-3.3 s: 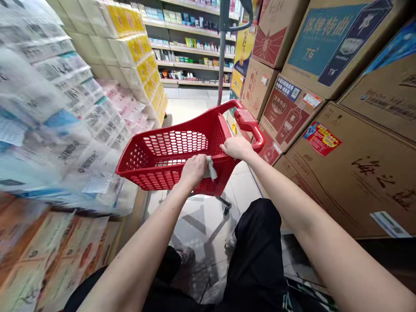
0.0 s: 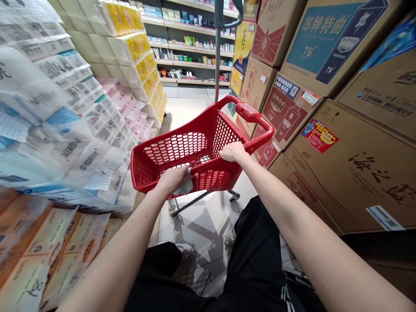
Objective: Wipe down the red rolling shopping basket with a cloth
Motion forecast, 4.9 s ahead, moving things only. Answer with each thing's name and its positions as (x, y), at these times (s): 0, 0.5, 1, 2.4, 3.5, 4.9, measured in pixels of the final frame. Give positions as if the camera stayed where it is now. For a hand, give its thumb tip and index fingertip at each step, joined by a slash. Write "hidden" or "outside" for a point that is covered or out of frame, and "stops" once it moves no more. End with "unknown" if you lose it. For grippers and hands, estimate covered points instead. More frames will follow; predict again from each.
gray cleaning cloth: (185, 184) (185, 184) (175, 180) (179, 173) (209, 189) (215, 183)
left hand: (190, 176)/(186, 174) (188, 178)/(187, 173) (171, 173)/(173, 168) (188, 181)/(187, 172) (211, 189)/(213, 184) (218, 184)/(217, 181)
right hand: (221, 151)/(224, 154) (221, 152)/(225, 156) (201, 162)/(217, 163) (205, 161)/(217, 162) (208, 162)/(208, 157) (209, 157)/(205, 152)

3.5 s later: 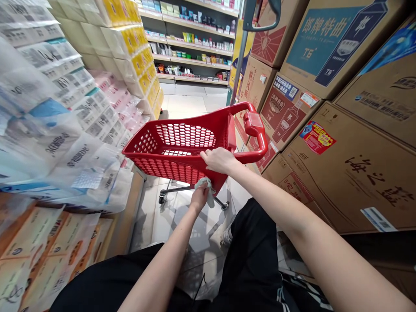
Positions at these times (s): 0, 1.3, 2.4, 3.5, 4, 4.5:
red rolling shopping basket: (192, 148) (190, 145) (187, 149) (183, 146) (184, 144) (188, 143)
gray cleaning cloth: (206, 189) (212, 182) (205, 194) (206, 182) (204, 183) (212, 180)
left hand: (208, 188)/(210, 184) (215, 183)/(214, 181) (206, 196)/(209, 192) (208, 181)/(207, 181) (203, 182)/(203, 184) (214, 180)/(213, 182)
right hand: (205, 161)/(206, 156) (207, 156)/(203, 151) (204, 155)/(201, 150) (202, 155)/(198, 150) (201, 155)/(197, 150) (205, 153)/(203, 149)

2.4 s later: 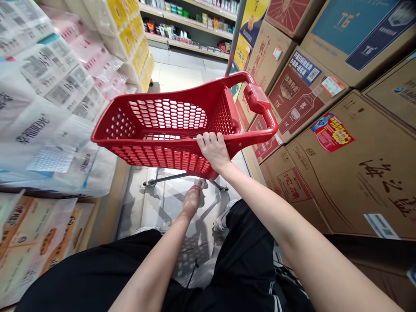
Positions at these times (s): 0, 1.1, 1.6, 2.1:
gray cleaning cloth: (200, 185) (202, 171) (200, 172) (208, 169)
left hand: (201, 187)/(204, 182) (204, 170)/(203, 170) (198, 171)/(198, 173) (212, 170)/(209, 172)

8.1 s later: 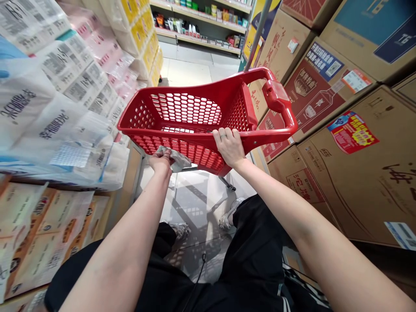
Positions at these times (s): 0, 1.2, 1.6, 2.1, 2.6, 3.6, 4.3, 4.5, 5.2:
red rolling shopping basket: (202, 124) (204, 128) (201, 129) (199, 129) (201, 129) (207, 132) (201, 130) stops
gray cleaning cloth: (174, 159) (177, 163) (184, 151) (181, 156) (165, 153) (151, 167) (163, 177) (155, 181) (159, 192)
left hand: (170, 150)/(165, 153) (171, 155)/(170, 156) (194, 146)/(196, 140) (176, 149)/(179, 139) (205, 145)/(205, 142) (179, 153)/(177, 149) (174, 162)/(172, 157) (154, 168)/(152, 164) (160, 178)/(157, 175)
right hand: (219, 139)/(214, 132) (221, 140)/(218, 135) (221, 143)/(217, 137) (222, 147)/(216, 137) (221, 144)/(217, 138) (228, 151)/(226, 142) (223, 148)/(227, 140) (222, 148)/(226, 139) (183, 159)/(201, 160)

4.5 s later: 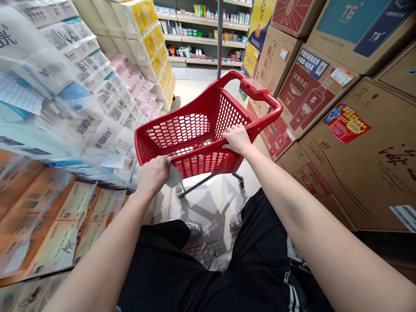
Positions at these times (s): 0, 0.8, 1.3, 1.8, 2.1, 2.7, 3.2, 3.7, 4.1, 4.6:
red rolling shopping basket: (204, 132) (204, 132) (205, 134) (207, 131) (209, 129) (207, 124) (205, 122) (202, 116) (199, 112) (198, 112)
gray cleaning cloth: (172, 175) (175, 183) (165, 187) (184, 186) (184, 183) (189, 175) (187, 170) (187, 163) (188, 159) (188, 157)
left hand: (171, 164)/(169, 162) (175, 172)/(173, 171) (167, 175)/(167, 176) (185, 175)/(183, 174) (186, 172)/(187, 168) (192, 164)/(187, 164) (188, 161)/(184, 162) (188, 157)/(185, 157) (190, 151)/(185, 153) (191, 151)/(186, 151)
right hand: (223, 146)/(226, 139) (191, 155)/(207, 157) (192, 149)/(206, 154) (206, 144)/(217, 149) (209, 140)/(218, 145) (210, 135)/(217, 141) (207, 132)/(213, 138) (205, 129)/(211, 133) (204, 124)/(211, 128) (204, 123)/(211, 126)

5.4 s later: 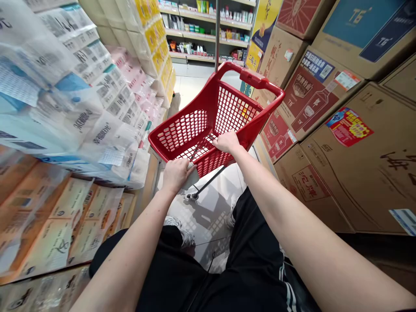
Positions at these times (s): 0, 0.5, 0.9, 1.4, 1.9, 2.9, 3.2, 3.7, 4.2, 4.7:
red rolling shopping basket: (210, 126) (218, 130) (219, 128) (219, 128) (216, 127) (217, 126) (220, 126) (221, 124) (216, 120) (205, 121)
gray cleaning cloth: (190, 176) (187, 180) (188, 179) (189, 170) (194, 173) (198, 175) (186, 172) (201, 175) (218, 171) (181, 171)
left hand: (195, 166)/(188, 168) (186, 173)/(193, 166) (198, 167)/(191, 170) (188, 150)/(186, 150) (192, 171)/(186, 171) (195, 173)/(196, 169) (181, 168)/(187, 164) (196, 168)/(197, 167) (213, 169)/(216, 165) (174, 167)/(177, 163)
right hand: (214, 139)/(220, 143) (219, 142)/(224, 146) (220, 141)/(224, 145) (220, 140)/(224, 144) (219, 139)/(223, 144) (214, 139)/(220, 144) (213, 140)/(218, 145) (224, 135)/(229, 138) (233, 136)/(237, 125) (223, 139)/(224, 125)

